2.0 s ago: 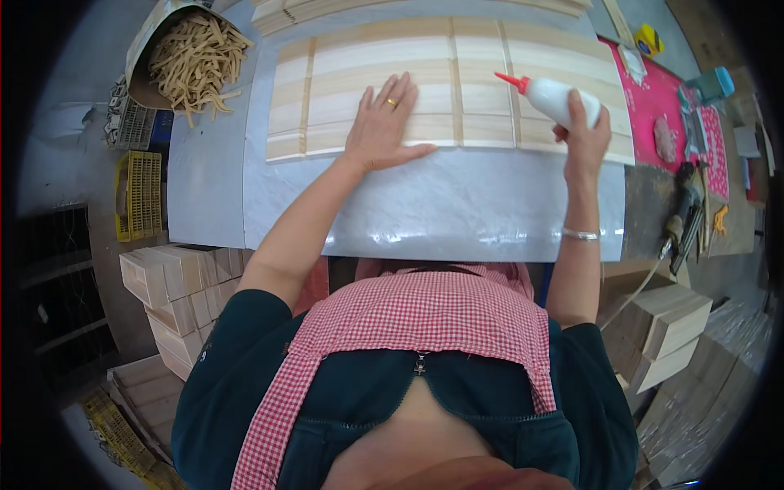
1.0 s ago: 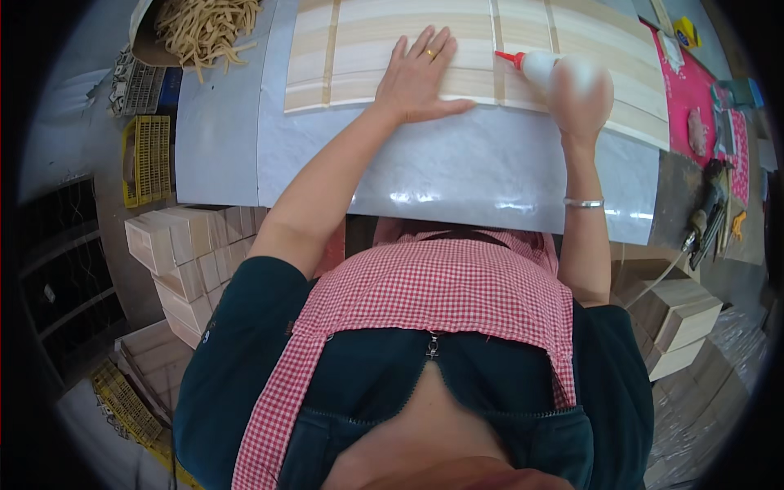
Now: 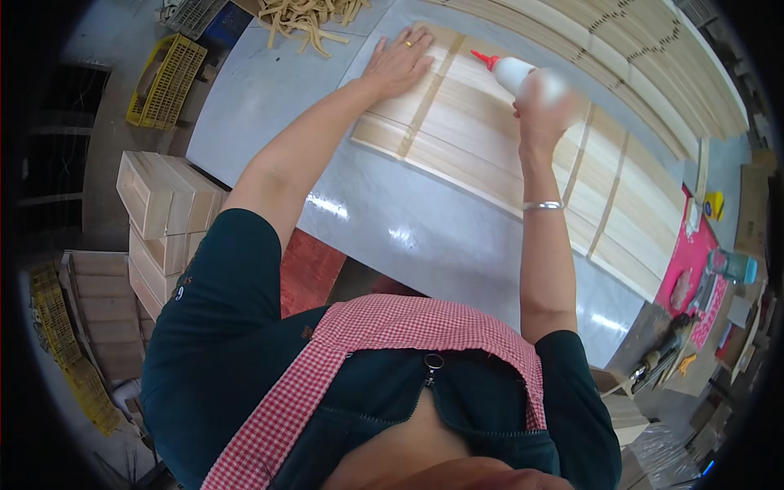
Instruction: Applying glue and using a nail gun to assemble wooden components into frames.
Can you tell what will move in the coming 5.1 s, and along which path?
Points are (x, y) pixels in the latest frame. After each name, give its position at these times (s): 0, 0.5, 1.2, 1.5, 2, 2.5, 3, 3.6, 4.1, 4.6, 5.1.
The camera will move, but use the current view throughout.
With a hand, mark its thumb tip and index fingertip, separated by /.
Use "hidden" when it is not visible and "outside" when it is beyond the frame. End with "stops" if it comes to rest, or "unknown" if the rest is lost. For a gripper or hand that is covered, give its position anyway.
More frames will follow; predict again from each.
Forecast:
white glue bottle with red nozzle: (521, 77) (497, 64) (460, 149) (447, 168) (630, 234) (696, 244) stops
grooved wooden frame strip: (496, 186) (496, 186) (496, 186) (496, 186) (496, 186) (496, 186) (523, 207) (570, 176) (542, 177) (547, 237) (552, 243)
right hand: (537, 74)/(547, 87) (503, 57)/(526, 69) (466, 142)/(497, 143) (459, 165)/(489, 163) (637, 249)/(642, 238) (693, 249)/(698, 258) (616, 286)/(640, 270) (651, 278)/(656, 275) (571, 272)/(573, 258) (519, 290)/(536, 285) (524, 290)/(538, 286)

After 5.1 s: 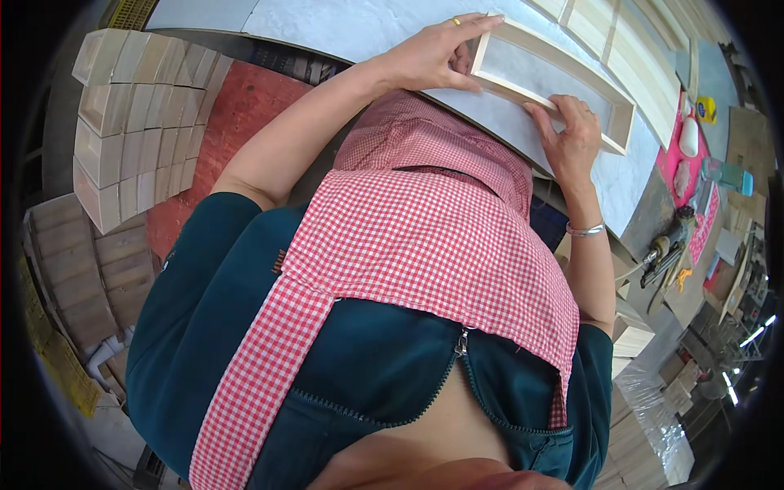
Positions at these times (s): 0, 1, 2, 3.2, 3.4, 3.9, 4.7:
grooved wooden frame strip: (551, 83) (556, 89) (504, 85) (610, 60) (604, 51) (605, 56) (601, 35)
pneumatic nail gun: (670, 245) (670, 245) (670, 245) (651, 212) (604, 188) (604, 179) (595, 174)
left hand: (472, 86)/(505, 26) (462, 80)/(503, 26) (443, 93)/(461, 23) (546, 83)/(531, 7) (549, 70)/(527, 10) (536, 72)/(524, 4) (541, 49)/outside
right hand: (532, 108)/(547, 105) (467, 71)/(489, 62) (673, 169)/(675, 181) (622, 217)/(629, 212) (567, 190)/(577, 180) (560, 181)/(575, 168) (544, 185)/(574, 163)

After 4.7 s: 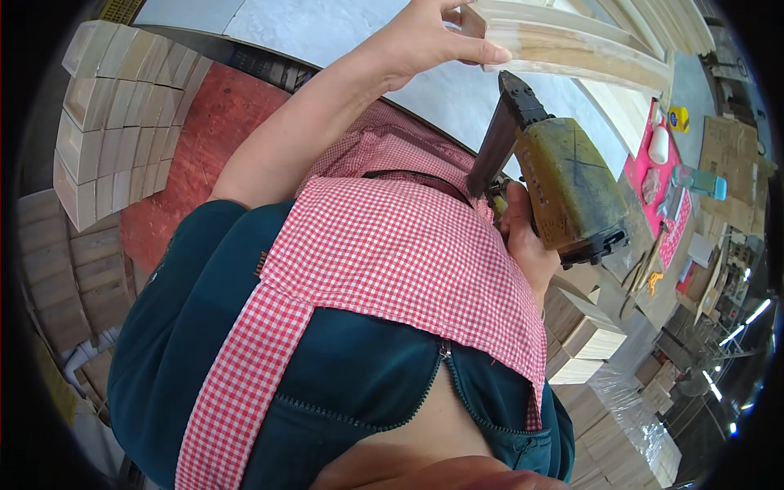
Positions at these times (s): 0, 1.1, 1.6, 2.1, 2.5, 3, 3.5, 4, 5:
white glue bottle with red nozzle: (659, 143) (659, 143) (659, 143) (659, 143) (661, 138) (688, 164) (634, 107) (531, 56) (527, 33)
grooved wooden frame strip: (570, 47) (556, 47) (539, 108) (487, 93) (505, 83) (496, 80) (510, 71) stops
pneumatic nail gun: (554, 178) (630, 211) (635, 230) (634, 244) stops
left hand: (507, 59)/(486, 11) (443, 71)/outside (440, 99)/(465, 12) (414, 79)/(427, 22) (408, 85)/(435, 51) (476, 115)/(498, 99) (503, 111)/(526, 88) (491, 158)/(502, 146) (467, 153)/(479, 142)
right hand: (506, 191)/(538, 169) (616, 217)/(629, 221) (625, 242)/(636, 255) (654, 181)/(661, 194) (648, 137)/(651, 160) (688, 178)/(681, 180) (643, 129)/(646, 122) (544, 67)/(565, 55) (521, 40)/(563, 28)

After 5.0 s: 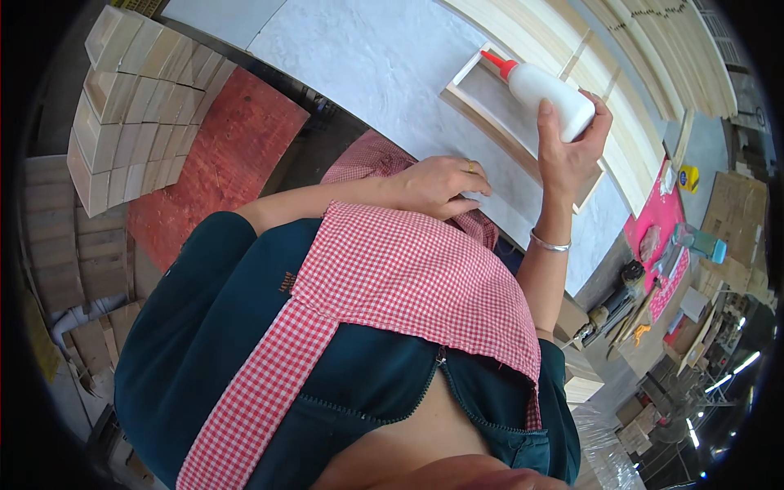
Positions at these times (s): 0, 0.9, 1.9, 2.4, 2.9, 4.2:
white glue bottle with red nozzle: (546, 98) (611, 176) (622, 249) (591, 228) (523, 141) (608, 268)
left hand: (470, 204)/(484, 194) (467, 188)/(483, 182) (460, 174)/(476, 166) (466, 178)/(475, 171) (466, 180)/(473, 175) (460, 176)/(468, 170)
right hand: (539, 103)/(584, 93) (609, 173)/(634, 178) (622, 246)/(640, 255) (596, 234)/(614, 229) (522, 142)/(561, 137) (611, 271)/(627, 278)

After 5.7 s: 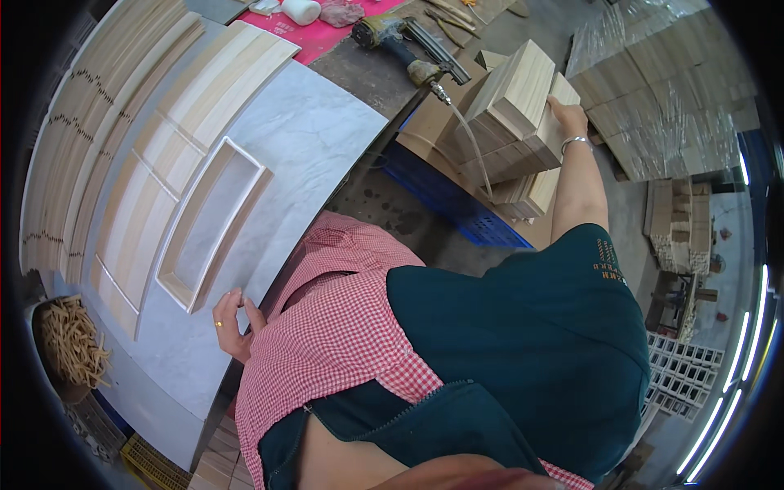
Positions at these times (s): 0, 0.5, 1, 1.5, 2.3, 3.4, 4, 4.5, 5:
grooved wooden frame strip: (214, 223) (214, 223) (214, 223) (229, 243) (225, 257) (226, 245) (225, 242) (253, 199) (251, 200)
pneumatic nail gun: (407, 47) (407, 47) (407, 47) (407, 47) (407, 47) (407, 47) (407, 47) (394, 35) (332, 86)
flat rectangular wooden panel: (557, 110) (310, 56) (170, 264) (194, 247) (195, 248) (203, 230) (204, 224) (209, 231) (215, 232)
left hand: (245, 304)/(238, 292) (233, 269)/(224, 244) (176, 327)/(177, 307) (202, 301)/(192, 301) (196, 310)/(192, 309) (197, 321)/(192, 319) (199, 288)/(176, 285) (243, 208)/(212, 197) (253, 205)/(223, 191)
right hand: (549, 96)/(569, 114) (375, 100)/(353, 39) (231, 213)/(168, 208) (238, 195)/(187, 187) (233, 190)/(199, 189) (278, 164)/(278, 164) (371, 65)/(382, 39) (399, 45)/(415, 32) (347, 99)/(363, 93)

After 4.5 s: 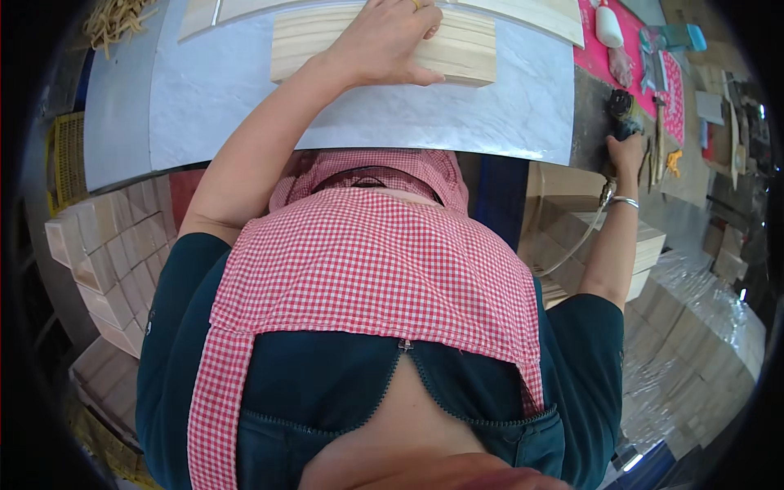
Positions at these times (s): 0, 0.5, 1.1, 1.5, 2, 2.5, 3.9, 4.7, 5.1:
grooved wooden frame strip: (453, 81) (453, 81) (459, 82) (449, 80) (410, 96) (409, 97) (333, 85) (290, 105) (317, 116)
pneumatic nail gun: (622, 122) (589, 120) (534, 101) (532, 102) (490, 114) (467, 106) (301, 120) (341, 162) (307, 173)
flat rectangular wooden panel: (386, 47) (386, 52) (389, 55) (394, 52) (398, 65) (398, 67) (394, 51) (300, 60) (339, 72)
left hand: (436, 74)/(428, 33) (449, 85)/(439, 42) (454, 89)/(446, 45) (430, 101)/(425, 52) (368, 106)/(358, 66) (377, 107)/(365, 68) (349, 99)/(337, 47) (214, 70)/(206, 68) (203, 52)/(204, 52)
right hand: (615, 130)/(631, 138) (596, 140)/(604, 151) (552, 136)/(560, 145) (547, 136)/(555, 150) (528, 143)/(545, 141) (512, 139)/(528, 144) (405, 160)/(430, 125) (454, 155)/(470, 116) (412, 184)/(439, 139)

